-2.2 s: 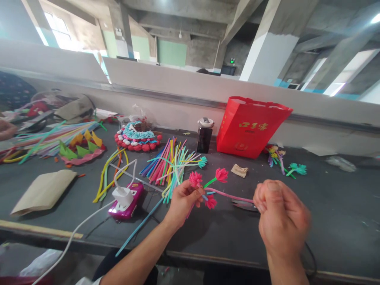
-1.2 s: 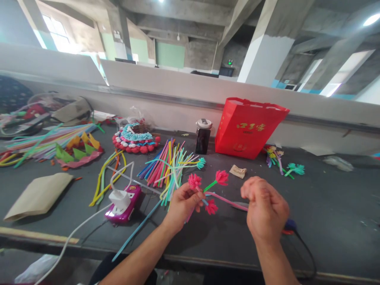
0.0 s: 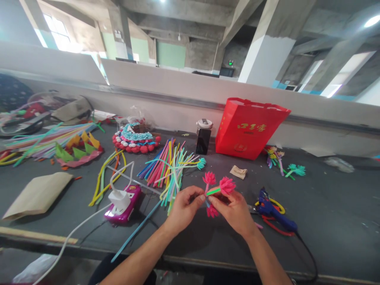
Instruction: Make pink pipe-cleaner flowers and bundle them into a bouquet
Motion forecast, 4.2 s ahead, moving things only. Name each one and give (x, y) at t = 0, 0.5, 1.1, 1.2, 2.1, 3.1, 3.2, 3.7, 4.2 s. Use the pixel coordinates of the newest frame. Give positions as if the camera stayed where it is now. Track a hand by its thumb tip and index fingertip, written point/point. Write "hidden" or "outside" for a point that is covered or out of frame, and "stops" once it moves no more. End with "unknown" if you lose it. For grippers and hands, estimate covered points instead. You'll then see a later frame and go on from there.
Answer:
bunch of pink pipe-cleaner flowers: (211, 195) (212, 200) (212, 199) (212, 200) (212, 208) (219, 195) (217, 196) (206, 192) (207, 199)
left hand: (207, 196)/(206, 199) (209, 201)/(206, 204) (203, 204)/(209, 205) (205, 203)/(207, 208) (209, 206)/(207, 212) (207, 200)/(212, 194) (205, 199)/(211, 195) (205, 193)/(203, 197) (200, 201)/(198, 202)
right hand: (210, 197)/(207, 198) (213, 199)/(210, 198) (212, 203)/(211, 206) (212, 205)/(211, 208) (211, 208)/(213, 209) (210, 196)/(211, 195) (208, 195)/(209, 196) (209, 199)/(204, 197) (209, 201)/(204, 202)

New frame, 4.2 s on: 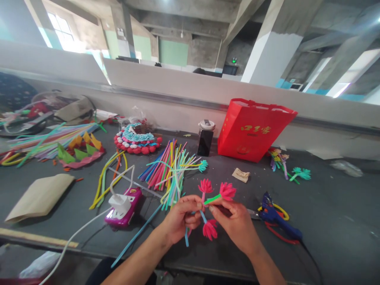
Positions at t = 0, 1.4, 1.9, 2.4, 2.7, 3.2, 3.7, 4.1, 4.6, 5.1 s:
bunch of pink pipe-cleaner flowers: (209, 205) (206, 201) (203, 200) (206, 201) (209, 203) (213, 207) (212, 202) (213, 203) (209, 202) (221, 227)
left hand: (202, 208)/(200, 208) (203, 201)/(201, 205) (199, 197)/(193, 203) (202, 201)/(198, 206) (205, 205)/(203, 208) (209, 215)/(208, 214) (214, 205)/(211, 205) (214, 206)/(210, 209) (207, 203)/(203, 205) (215, 227)/(213, 225)
right hand: (211, 207)/(206, 208) (209, 208)/(209, 215) (212, 213)/(211, 220) (216, 212)/(215, 214) (217, 208)/(212, 201) (215, 203)/(211, 205) (214, 206)/(212, 210) (216, 207)/(213, 210) (215, 210)/(207, 208) (221, 206)/(220, 208)

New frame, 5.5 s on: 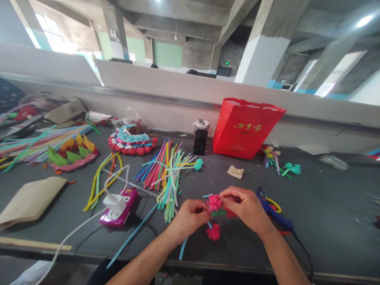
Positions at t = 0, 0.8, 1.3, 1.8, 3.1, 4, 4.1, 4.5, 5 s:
bunch of pink pipe-cleaner flowers: (214, 214) (206, 201) (215, 218) (216, 222) (209, 208) (208, 210) (207, 210) (207, 212) (207, 201)
left hand: (213, 215)/(210, 220) (202, 201)/(199, 204) (210, 219)/(206, 219) (211, 219)/(210, 223) (214, 207)/(209, 205) (216, 211)/(211, 211) (213, 209)/(210, 212) (214, 212)/(210, 217) (208, 202)/(209, 204)
right hand: (220, 200)/(219, 202) (218, 215)/(215, 218) (217, 206)/(216, 209) (223, 205)/(221, 208) (215, 201)/(213, 195) (218, 204)/(216, 208) (217, 203)/(216, 207) (219, 206)/(217, 211) (222, 202)/(217, 195)

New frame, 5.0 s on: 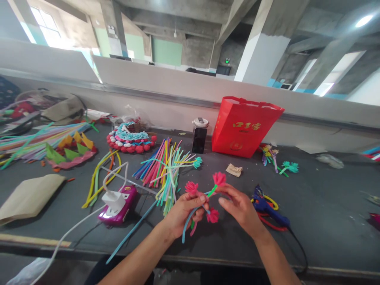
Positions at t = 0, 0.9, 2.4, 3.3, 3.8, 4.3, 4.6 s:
bunch of pink pipe-cleaner flowers: (205, 199) (206, 205) (212, 199) (214, 198) (210, 197) (209, 209) (215, 197)
left hand: (206, 199)/(207, 202) (204, 210)/(205, 207) (203, 203)/(208, 207) (204, 200)/(203, 194) (206, 201)/(207, 208) (206, 209)/(204, 215) (206, 198)/(205, 200)
right hand: (219, 199)/(215, 192) (210, 199)/(204, 202) (210, 199)/(209, 205) (216, 195)/(216, 202) (211, 199)/(211, 204) (210, 209)/(210, 214) (216, 196)/(218, 202)

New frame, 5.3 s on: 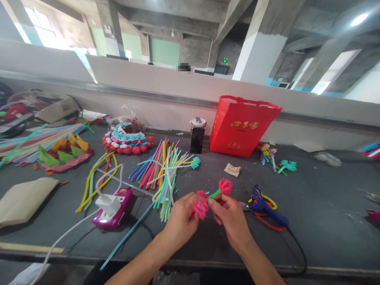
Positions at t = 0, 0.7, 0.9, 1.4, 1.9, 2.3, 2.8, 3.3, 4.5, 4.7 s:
bunch of pink pipe-cleaner flowers: (210, 198) (209, 204) (216, 196) (208, 200) (211, 199) (212, 196) (209, 199) (207, 203) (219, 198) (214, 195)
left hand: (202, 206)/(207, 209) (204, 201)/(203, 207) (200, 199)/(199, 186) (205, 202)/(204, 213) (206, 200)/(205, 204) (199, 207)/(208, 195) (202, 206)/(208, 202) (206, 202)/(206, 209) (187, 195)/(185, 196) (202, 210)/(208, 196)
right hand: (208, 199)/(210, 206) (211, 200)/(212, 207) (218, 191)/(221, 199) (210, 201)/(210, 206) (213, 198)/(214, 204) (213, 195)/(214, 202) (209, 198)/(210, 204) (209, 203)/(211, 209) (222, 195)/(225, 202) (216, 193)/(218, 200)

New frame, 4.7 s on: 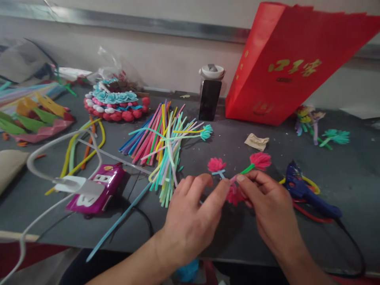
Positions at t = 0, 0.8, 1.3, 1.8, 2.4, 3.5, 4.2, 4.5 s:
bunch of pink pipe-cleaner flowers: (236, 179) (226, 177) (209, 181) (208, 177) (225, 211) (218, 204) (239, 241) (238, 236)
left hand: (216, 199)/(226, 181) (215, 202)/(223, 180) (211, 181)/(209, 188) (214, 181)/(212, 182) (223, 215)/(220, 218) (215, 204)/(210, 205) (238, 249)/(235, 250) (231, 239)/(234, 249)
right hand: (238, 176)/(240, 185) (226, 179)/(228, 187) (243, 175)/(240, 176) (222, 184)/(217, 183) (223, 204)/(220, 203) (230, 217)/(232, 225) (244, 209)/(244, 214) (246, 212)/(249, 218)

